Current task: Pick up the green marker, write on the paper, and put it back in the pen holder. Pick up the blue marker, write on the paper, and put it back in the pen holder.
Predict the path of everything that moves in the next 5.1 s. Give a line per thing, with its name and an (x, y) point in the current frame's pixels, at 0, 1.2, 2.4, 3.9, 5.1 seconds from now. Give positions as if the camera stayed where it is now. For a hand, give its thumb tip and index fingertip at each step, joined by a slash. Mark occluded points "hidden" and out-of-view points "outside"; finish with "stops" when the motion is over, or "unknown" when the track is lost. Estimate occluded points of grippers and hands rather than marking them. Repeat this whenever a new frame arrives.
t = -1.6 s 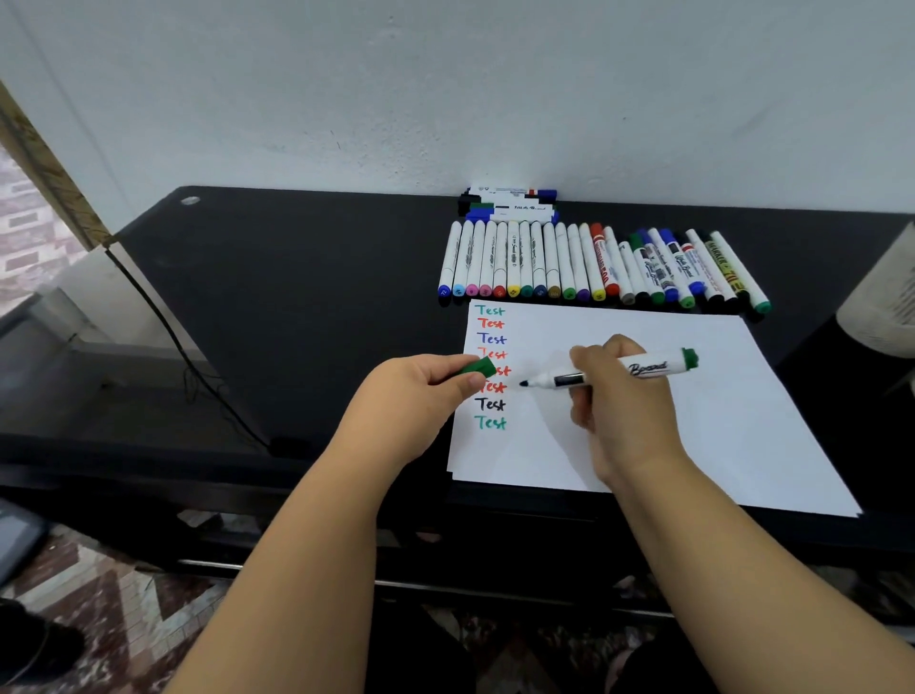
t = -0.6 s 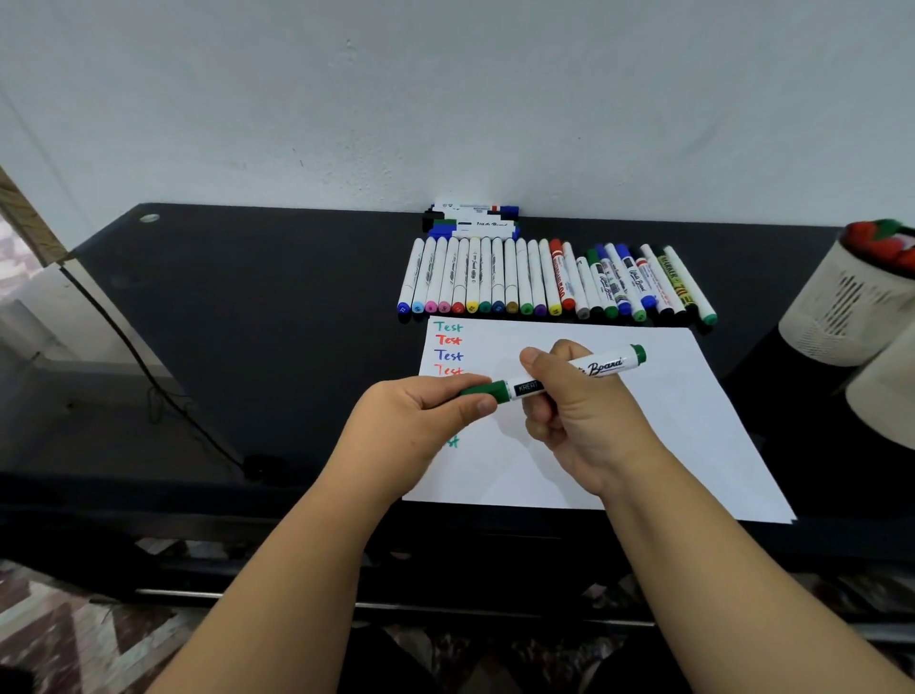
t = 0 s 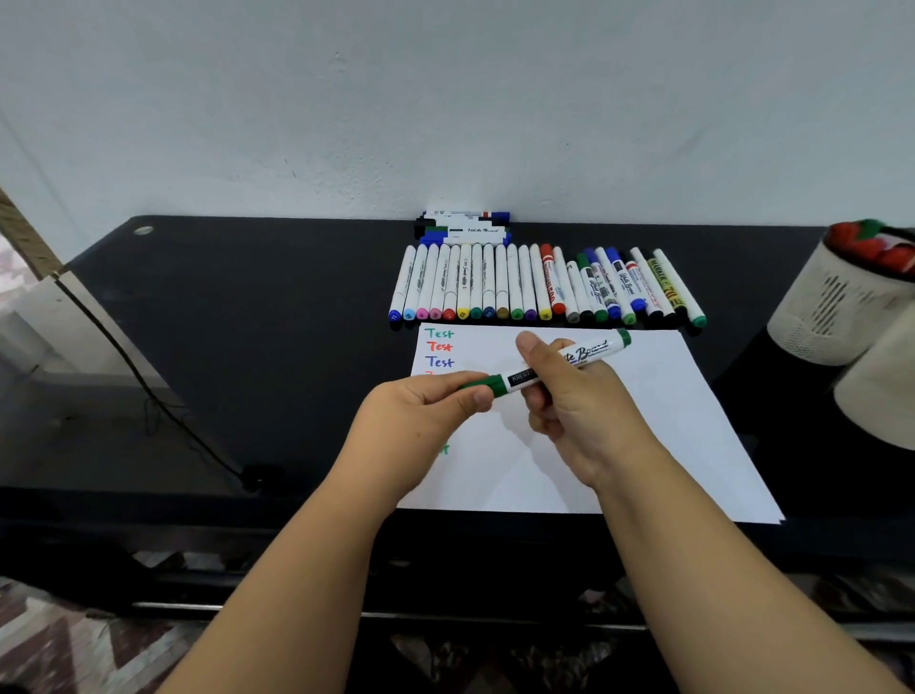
green whiteboard marker: (555, 365) outside outside hidden hidden
green marker cap: (486, 386) outside hidden hidden hidden
left hand: (489, 384)/(495, 377) (693, 362)/(652, 309) (686, 377)/(645, 315) (480, 284)/(462, 247) (478, 281)/(463, 243)
right hand: (517, 336)/(539, 367) outside outside (514, 225)/(503, 212) (495, 225)/(492, 210)

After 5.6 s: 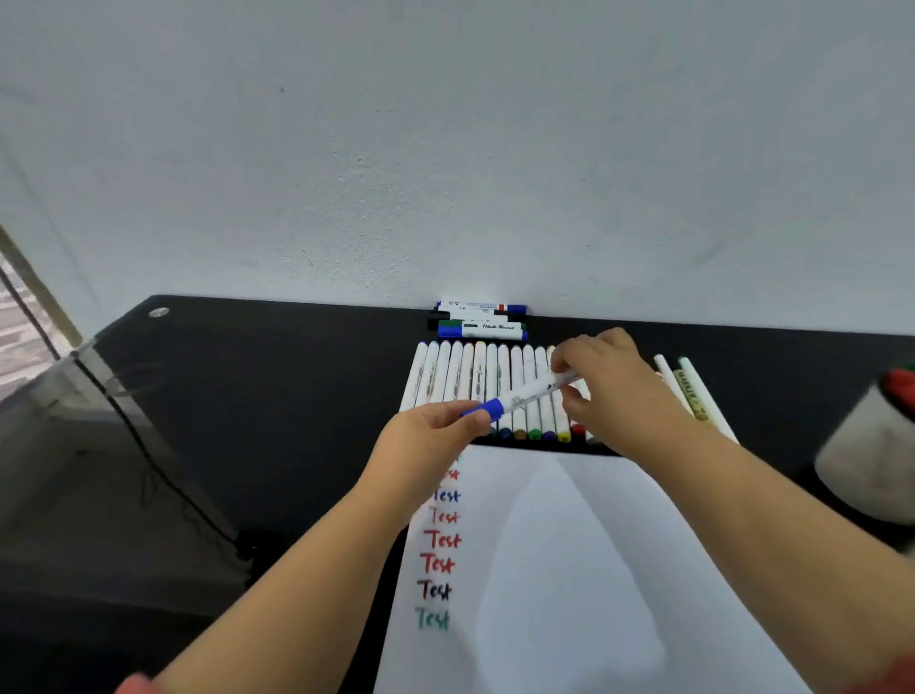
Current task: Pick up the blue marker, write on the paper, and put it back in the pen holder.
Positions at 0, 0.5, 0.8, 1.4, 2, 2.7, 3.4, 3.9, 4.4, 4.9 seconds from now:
blue marker with white barrel: (526, 393) (552, 529) (573, 573) (611, 536) (544, 613) (490, 649) (495, 651) (508, 649) (531, 631) (587, 616)
blue marker cap: (486, 411) (503, 561) (514, 600) (458, 607) (387, 568) (393, 572) (396, 576) (397, 577) (398, 589) (462, 647)
left hand: (488, 408)/(488, 399) (506, 552)/(497, 519) (516, 595)/(504, 538) (460, 593)/(471, 615) (397, 561)/(393, 518) (402, 566)/(400, 522) (409, 569)/(405, 525) (406, 572)/(404, 529) (410, 580)/(412, 540) (475, 632)/(485, 601)
right hand: (566, 382)/(552, 366) (579, 474)/(591, 472) (544, 522)/(547, 571) (577, 487)/(572, 526) (495, 548)/(517, 599) (441, 587)/(469, 628) (450, 589)/(475, 635) (466, 588)/(487, 637) (490, 580)/(514, 626) (525, 548)/(570, 601)

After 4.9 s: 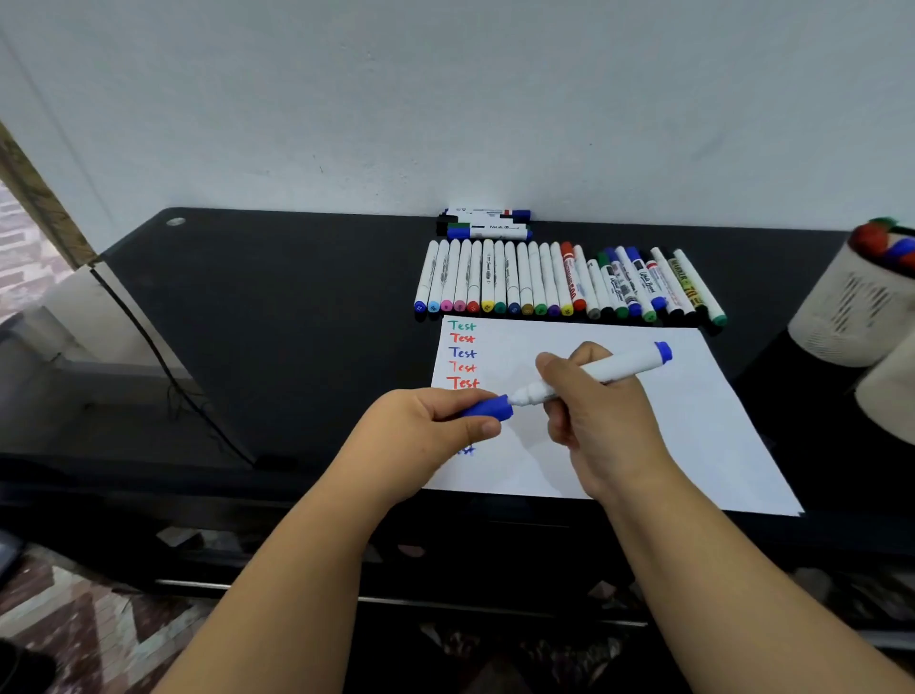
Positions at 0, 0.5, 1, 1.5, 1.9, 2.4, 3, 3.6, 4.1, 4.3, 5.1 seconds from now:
blue marker with white barrel: (590, 375) (560, 382) (557, 386) (556, 366) (618, 359) outside outside outside stops
blue marker cap: (490, 409) (490, 400) (492, 405) (497, 385) (575, 358) outside outside hidden hidden hidden hidden
left hand: (499, 413)/(506, 389) (506, 405)/(509, 379) (504, 408)/(506, 388) (508, 385)/(501, 360) (586, 351)/(580, 326) (742, 350)/(708, 309) (711, 373)/(685, 320) (708, 374)/(683, 320) (713, 337)/(688, 312) (652, 306)/(634, 286) (479, 282)/(472, 248)
right hand: (538, 355)/(576, 381) (542, 355)/(543, 377) (532, 360)/(571, 388) (572, 331)/(621, 311) (627, 394)/(613, 353) outside outside outside/(903, 228) (862, 195)/(867, 216) (731, 197)/(733, 213) (527, 230)/(507, 221)

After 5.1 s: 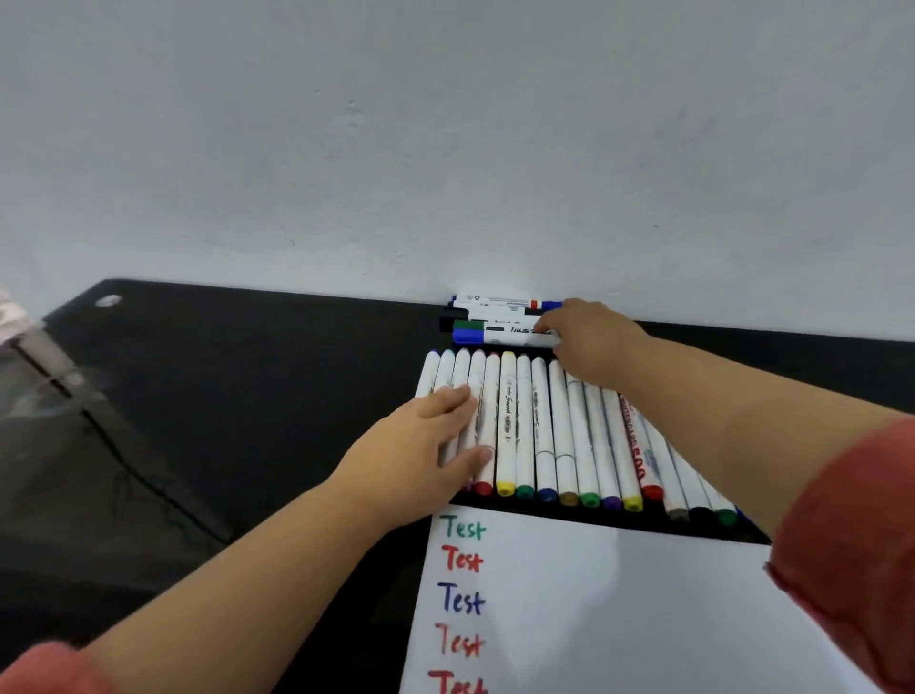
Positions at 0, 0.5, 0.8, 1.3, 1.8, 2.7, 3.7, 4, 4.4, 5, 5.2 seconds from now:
blue marker with white barrel: (508, 338) (507, 331) (534, 314) outside outside outside outside outside outside outside outside
blue marker cap: (467, 336) (465, 332) (485, 288) outside outside outside outside outside outside outside outside
left hand: (492, 442)/(484, 378) (488, 442)/(479, 380) (504, 456)/(476, 380) outside/(513, 621) outside outside outside outside outside outside outside
right hand: (563, 340)/(535, 321) (556, 326)/(539, 312) (571, 351)/(569, 331) outside outside outside (645, 663)/outside outside outside outside outside

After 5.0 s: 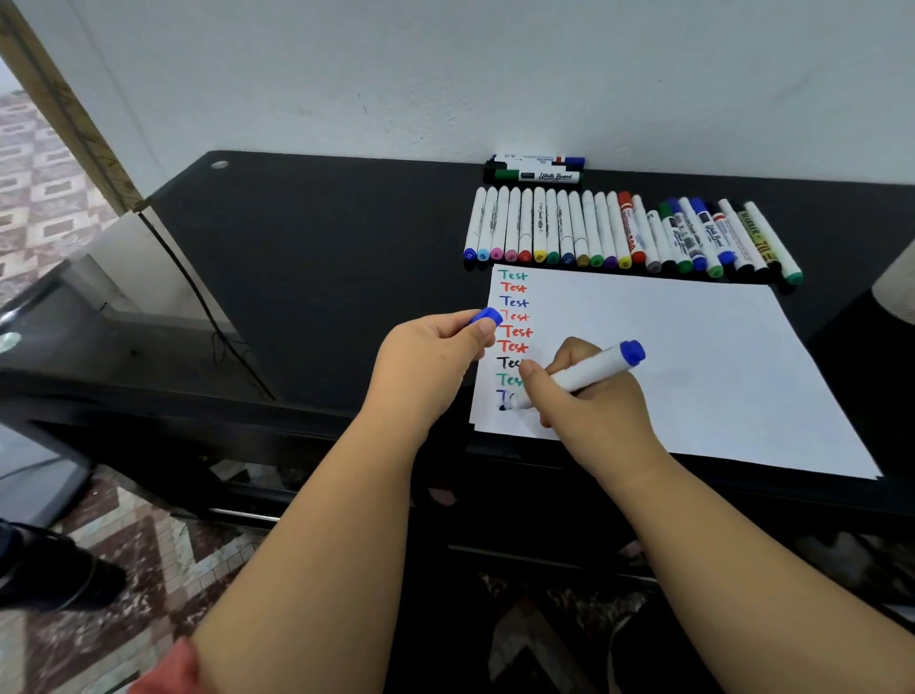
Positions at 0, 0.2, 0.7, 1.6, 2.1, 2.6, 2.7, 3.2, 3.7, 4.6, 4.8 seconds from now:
blue marker with white barrel: (578, 375) (580, 378) (587, 377) (601, 373) (676, 327) (647, 334) (642, 333) (612, 326) (601, 334) (661, 298) (746, 281)
blue marker cap: (486, 318) (487, 318) (491, 319) (494, 322) (529, 349) (559, 355) (558, 353) (531, 342) (526, 348) (593, 295) (686, 270)
left hand: (488, 315)/(491, 306) (489, 315)/(492, 308) (494, 316)/(496, 308) (496, 319)/(499, 310) (538, 353)/(541, 336) (570, 360)/(580, 334) (573, 359)/(579, 332) (549, 350)/(552, 324) (542, 349)/(538, 321) (611, 301)/(610, 268) (693, 270)/(679, 218)
right hand: (522, 353)/(545, 382) (527, 358)/(552, 384) (536, 359)/(562, 384) (555, 353)/(578, 381) (626, 299)/(666, 331) (599, 306)/(628, 338) (592, 307)/(619, 335) (625, 317)/(605, 316) (620, 330)/(614, 326) (657, 294)/(632, 264) (748, 283)/(724, 250)

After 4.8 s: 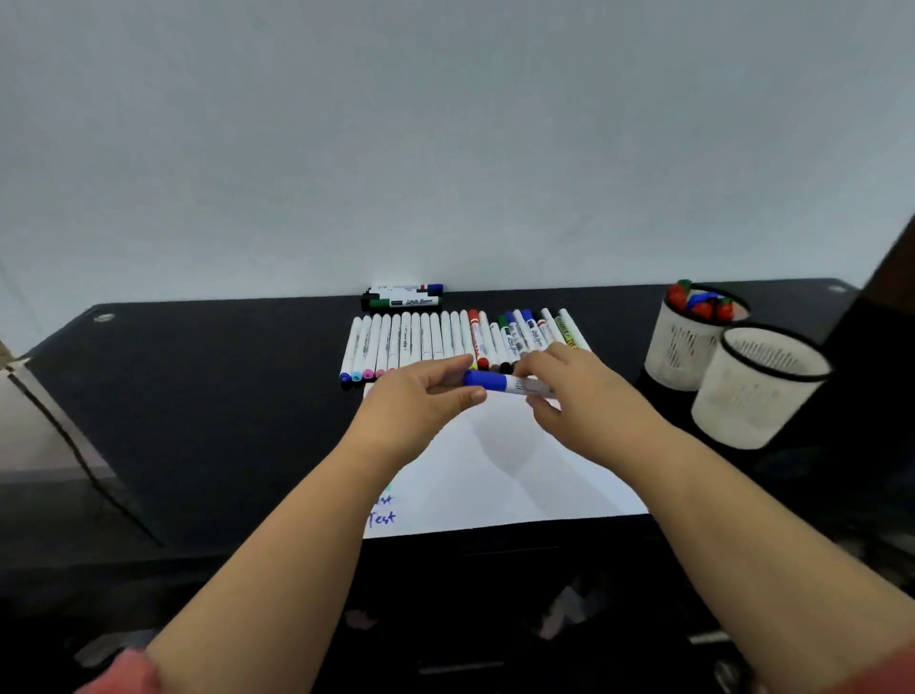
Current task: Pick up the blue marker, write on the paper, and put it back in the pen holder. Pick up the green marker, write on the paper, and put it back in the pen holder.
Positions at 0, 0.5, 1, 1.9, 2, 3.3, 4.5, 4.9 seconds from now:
blue marker with white barrel: (520, 385) (731, 277) (749, 254) (731, 274) (732, 276) (717, 284) hidden hidden
blue marker cap: (486, 381) (742, 281) (760, 251) (733, 268) (735, 272) hidden hidden hidden
green whiteboard marker: (405, 302) (405, 302) (405, 302) (405, 302) (405, 302) (405, 302) (410, 301) (439, 296)
left hand: (480, 384)/(472, 346) (595, 381)/(578, 350) (599, 410)/(577, 366) (598, 411)/(577, 366) (598, 411)/(577, 366) (500, 348)/(486, 324) (409, 347)/(403, 322) (401, 323)/(385, 312)
right hand: (525, 385)/(508, 364) (725, 280)/(715, 268) (737, 253)/(738, 252) (722, 267)/(726, 261) (724, 269)/(723, 267) (533, 290)/(542, 299) (437, 297)/(432, 292) (470, 299)/(465, 294)

